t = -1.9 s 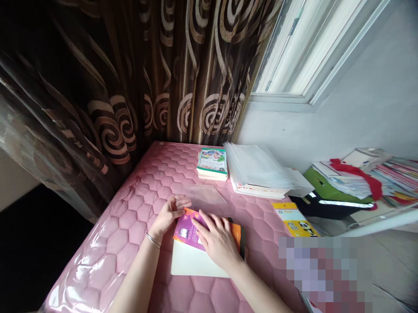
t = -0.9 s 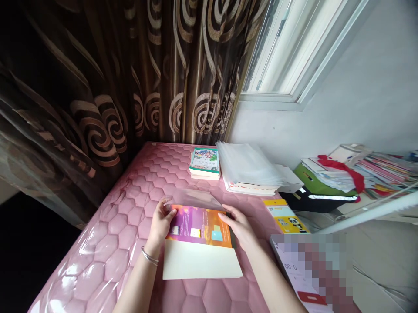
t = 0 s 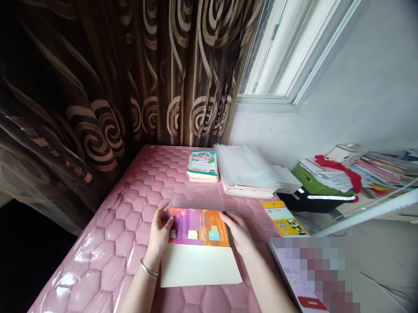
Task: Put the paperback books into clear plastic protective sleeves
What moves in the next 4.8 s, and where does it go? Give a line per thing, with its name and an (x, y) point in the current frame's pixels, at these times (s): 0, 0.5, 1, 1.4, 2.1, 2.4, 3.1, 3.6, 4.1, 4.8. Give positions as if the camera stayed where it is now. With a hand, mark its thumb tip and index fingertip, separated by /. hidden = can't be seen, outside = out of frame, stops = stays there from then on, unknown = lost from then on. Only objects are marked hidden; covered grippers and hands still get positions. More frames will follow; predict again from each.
left hand: (174, 216)/(168, 204) (173, 221)/(167, 205) (172, 222)/(168, 205) (172, 222)/(166, 207) (171, 224)/(165, 209) (171, 224)/(166, 209) (171, 224)/(165, 210) (171, 221)/(164, 208) (171, 217)/(168, 212) (170, 215)/(169, 215)
right hand: (220, 213)/(217, 215) (219, 215)/(219, 220) (221, 213)/(220, 216) (220, 215)/(221, 221) (219, 216)/(221, 220) (219, 217)/(221, 220) (220, 216)/(220, 219) (222, 213)/(220, 220) (218, 215)/(222, 225) (218, 216)/(220, 223)

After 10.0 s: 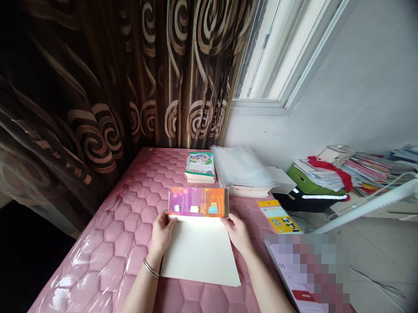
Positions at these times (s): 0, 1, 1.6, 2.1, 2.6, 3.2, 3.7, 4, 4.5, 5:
orange and purple paperback book: (199, 234) (199, 233) (199, 247) (197, 249) (201, 248) (202, 251) (194, 224) (194, 224) (192, 219) (192, 217)
clear plastic book sleeve: (199, 202) (199, 201) (199, 245) (197, 249) (201, 248) (202, 251) (194, 224) (194, 224) (192, 219) (192, 217)
left hand: (177, 217)/(174, 214) (175, 214)/(175, 214) (163, 235)/(173, 232) (196, 278)/(203, 252) (177, 272)/(184, 271) (194, 277)/(198, 281) (178, 220)/(169, 208) (178, 221)/(170, 213) (169, 220)/(175, 219) (171, 246)/(179, 233)
right hand: (222, 216)/(222, 222) (222, 217)/(221, 222) (234, 240)/(219, 240) (211, 283)/(203, 254) (229, 241)/(227, 236) (224, 241)/(224, 234) (187, 261)/(176, 253) (214, 223)/(213, 215) (214, 221)/(210, 215) (211, 233)/(206, 231)

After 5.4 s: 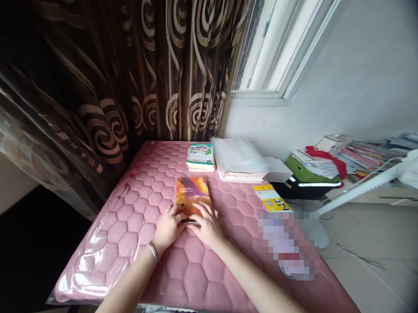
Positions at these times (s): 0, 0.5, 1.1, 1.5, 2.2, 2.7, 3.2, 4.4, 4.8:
left hand: (188, 222)/(188, 218) (179, 221)/(182, 218) (169, 213)/(174, 207) (184, 221)/(186, 216) (166, 198)/(172, 194) (182, 215)/(183, 214) (172, 214)/(174, 215) (163, 203)/(167, 203) (186, 220)/(187, 215)
right hand: (189, 223)/(189, 219) (215, 221)/(211, 222) (210, 216)/(204, 214) (206, 180)/(201, 178) (218, 214)/(211, 208) (187, 216)/(186, 214) (212, 213)/(210, 215) (214, 220)/(208, 220) (214, 188)/(209, 185)

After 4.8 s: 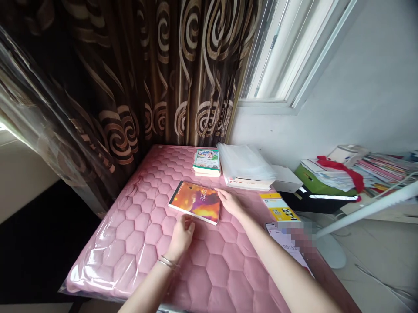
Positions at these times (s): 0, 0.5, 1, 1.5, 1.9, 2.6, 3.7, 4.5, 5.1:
left hand: (190, 222)/(192, 218) (177, 208)/(184, 202) (187, 219)/(188, 215) (186, 221)/(187, 220) (184, 220)/(188, 220) (190, 228)/(194, 225) (177, 212)/(177, 209) (185, 215)/(185, 209) (174, 212)/(180, 212)
right hand: (219, 192)/(214, 190) (217, 213)/(211, 213) (209, 219)/(208, 215) (213, 220)/(211, 222) (215, 212)/(213, 213) (207, 183)/(203, 181) (211, 218)/(215, 212) (197, 217)/(195, 218) (224, 222)/(218, 222)

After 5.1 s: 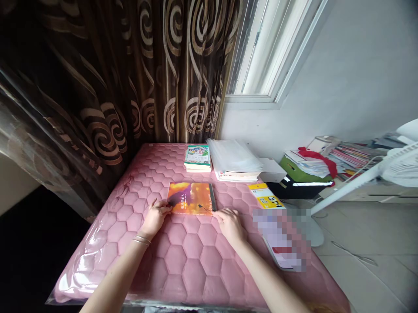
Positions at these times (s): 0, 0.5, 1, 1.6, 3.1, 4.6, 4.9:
orange and purple paperback book: (191, 198) (189, 198) (188, 202) (185, 204) (147, 168) stops
clear plastic book sleeve: (191, 198) (189, 198) (188, 202) (185, 204) (147, 168) stops
left hand: (167, 210)/(173, 209) (185, 218)/(185, 212) (171, 209)/(174, 202) (174, 212)/(173, 212) (135, 182)/(138, 179) (181, 214)/(186, 212) (180, 213)/(185, 213)
right hand: (216, 215)/(210, 216) (210, 188)/(207, 185) (206, 216)/(206, 221) (202, 217)/(200, 211) (157, 182)/(154, 177) (202, 169)/(198, 162) (202, 168)/(199, 163)

